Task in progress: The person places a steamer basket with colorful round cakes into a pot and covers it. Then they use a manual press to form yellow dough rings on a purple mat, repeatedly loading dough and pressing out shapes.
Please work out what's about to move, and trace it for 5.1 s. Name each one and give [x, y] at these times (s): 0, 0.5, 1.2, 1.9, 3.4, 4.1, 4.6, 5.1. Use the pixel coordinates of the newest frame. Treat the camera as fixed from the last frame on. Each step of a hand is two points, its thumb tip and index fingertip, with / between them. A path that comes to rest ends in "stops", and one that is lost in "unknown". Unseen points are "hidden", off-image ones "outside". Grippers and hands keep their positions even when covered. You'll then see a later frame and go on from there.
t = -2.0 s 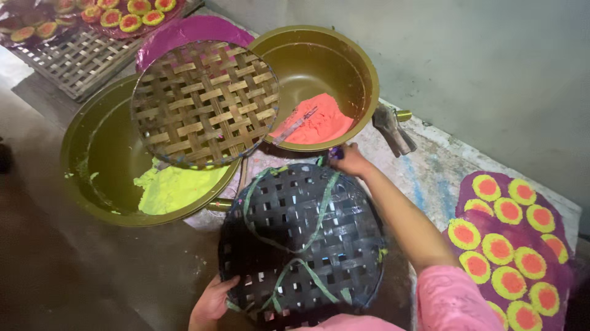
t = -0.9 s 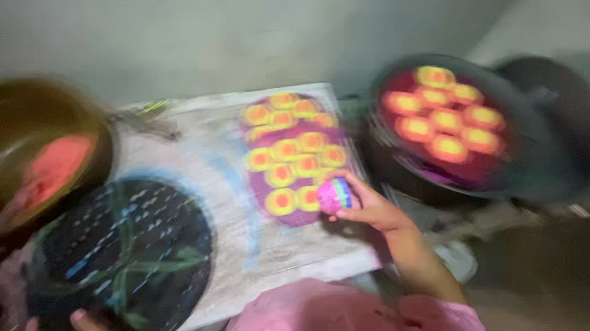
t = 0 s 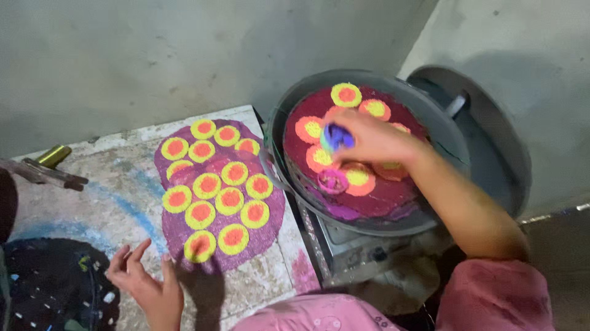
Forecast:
small green plastic mold: [328, 140] [307, 99] [308, 90] stops
small blue plastic mold: [339, 137] [311, 84] [432, 135] hidden hidden hidden hidden hidden
purple mat with yellow and pink cakes: [221, 211] [221, 211] [221, 211] [221, 211] [193, 184] outside outside outside
left hand: [167, 255]/[148, 241] [163, 249]/[147, 240] [165, 252]/[148, 237] outside [90, 189]/[91, 190] unknown
right hand: [338, 159]/[327, 127] [308, 102]/[313, 74] [428, 155]/[439, 114] [234, 235]/[226, 214] [227, 144]/[229, 146] outside outside outside

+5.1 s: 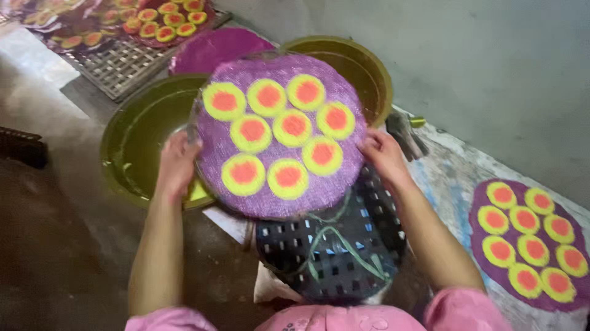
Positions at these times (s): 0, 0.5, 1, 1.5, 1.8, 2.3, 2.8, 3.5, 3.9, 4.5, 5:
round woven bamboo tray: [279, 138] [340, 231] [339, 237] [339, 234] [339, 234] [339, 234] [339, 234] [339, 234] [339, 234] [334, 236] [345, 263]
purple mat with yellow and pink cakes: [279, 134] [344, 228] [342, 234] [335, 229] [335, 229] [335, 229] [335, 229] hidden hidden hidden hidden
purple mat with yellow and pink cakes: [530, 244] [530, 244] [530, 244] [513, 242] [507, 240] [515, 243] [474, 210] [326, 208] [328, 213] [329, 219] [334, 241]
left hand: [202, 141]/[197, 132] [283, 226]/[278, 217] [281, 234]/[273, 224] [477, 234]/[483, 229] [493, 207]/[484, 203] [504, 190]/[495, 181] [431, 175]/[434, 164] [265, 210]/[263, 196] [262, 226]/[253, 219] [261, 230]/[260, 220] [262, 262]/[264, 245]
right hand: [356, 142]/[355, 132] [415, 241]/[417, 229] [410, 251]/[412, 236] outside outside outside [589, 216]/[587, 219] [404, 204]/[404, 204] [398, 252]/[410, 246] [392, 269]/[402, 258] [431, 310]/[441, 295]

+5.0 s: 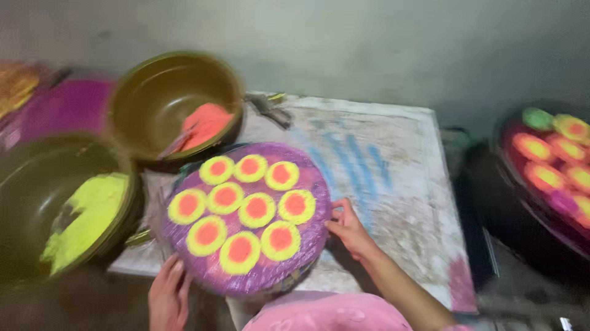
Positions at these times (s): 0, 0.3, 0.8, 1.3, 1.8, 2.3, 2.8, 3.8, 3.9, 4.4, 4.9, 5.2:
round woven bamboo tray: [247, 222] [348, 211] outside outside outside [556, 235] [556, 235] [556, 235] [556, 235] [556, 235] [556, 235] hidden
purple mat with yellow and pink cakes: [247, 216] [348, 201] outside outside outside outside outside outside outside outside outside hidden
left hand: [181, 262]/[181, 249] [258, 228]/[263, 202] [511, 143]/[512, 133] [520, 150]/[521, 144] [507, 161]/[505, 153] [580, 176]/outside outside/[408, 298] [381, 305]/[390, 273] [395, 290]/[400, 259] [399, 269]/[391, 249] [378, 278]/[373, 263] [498, 234]/[472, 211]
right hand: [325, 222]/[329, 207] [461, 250]/[469, 229] outside outside outside outside outside outside outside outside outside outside

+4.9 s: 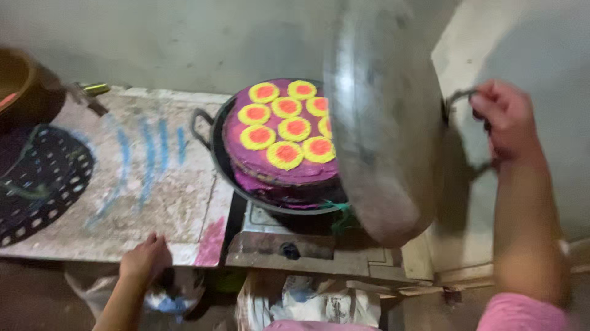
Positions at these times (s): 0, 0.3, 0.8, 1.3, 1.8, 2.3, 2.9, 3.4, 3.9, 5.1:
large metal pot lid: [387, 120] [303, 134] [285, 144] [283, 143] [274, 136] [246, 128] hidden hidden hidden hidden
left hand: [160, 252]/[163, 239] [215, 193]/[198, 175] [249, 177]/[217, 166] [251, 166]/[223, 158] [231, 159]/[215, 155] outside outside outside outside outside
right hand: [469, 99]/[469, 107] [334, 61]/[340, 61] [300, 85]/[307, 84] [305, 86]/[312, 82] [298, 82]/[306, 91] [234, 208]/[230, 197] [172, 215]/[171, 209] [148, 207]/[154, 200] [119, 198]/[130, 191] outside

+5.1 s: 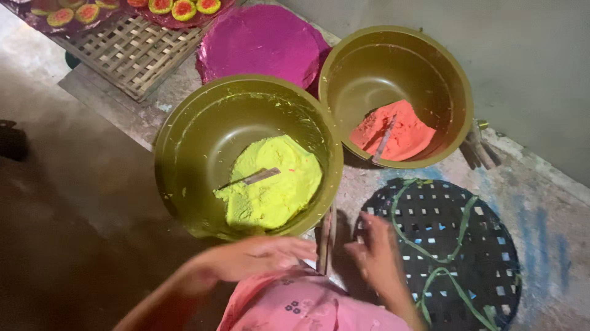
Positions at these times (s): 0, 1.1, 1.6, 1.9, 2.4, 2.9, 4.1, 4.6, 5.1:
stack of empty purple mats: [263, 46] [265, 47] [235, 14] [328, 91] [520, 251] [472, 285] [486, 287] stops
wooden dough press with brass cylinder: [326, 239] [326, 239] [326, 239] [326, 239] [326, 239] [326, 239] [352, 234] [401, 237] [475, 198]
left hand: [287, 260]/[309, 257] [238, 52]/[227, 54] outside unknown
right hand: [365, 248]/[375, 232] [343, 222]/[353, 209] [335, 251]/[338, 238] [372, 237]/[380, 221] [570, 310]/[583, 283] [504, 305]/[552, 294] [425, 256]/[432, 234] [445, 273]/[427, 258] [482, 246]/[457, 238]

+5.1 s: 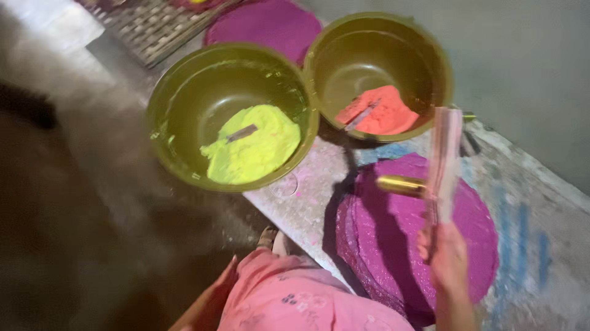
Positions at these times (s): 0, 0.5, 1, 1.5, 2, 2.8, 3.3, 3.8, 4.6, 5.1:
wooden dough press with brass cylinder: [442, 175] [489, 218] [527, 325] [511, 301] [518, 281] hidden hidden hidden hidden hidden
wooden dough press with brass cylinder: [467, 133] [467, 133] [467, 133] [467, 133] [457, 122] [491, 88] [201, 231] [147, 222] [194, 135] [165, 131]
white plastic ring: [286, 185] [284, 197] [356, 224] [375, 217] stops
left hand: [255, 252]/[262, 259] [281, 224]/[284, 206] [336, 238]/[339, 234] [354, 207]/[352, 187] [321, 209]/[322, 192] [179, 184]/[168, 171] [226, 236]/[249, 217] [191, 212]/[215, 202] [207, 170]/[211, 158] [192, 152]/[175, 126]
right hand: [447, 222]/[427, 217] [467, 255]/[458, 252] outside [493, 312]/outside [475, 123]/[479, 119] [493, 130]/[471, 150] [260, 233]/[257, 197] [235, 218]/[261, 213] [247, 138]/[239, 109] [230, 118]/[214, 98]

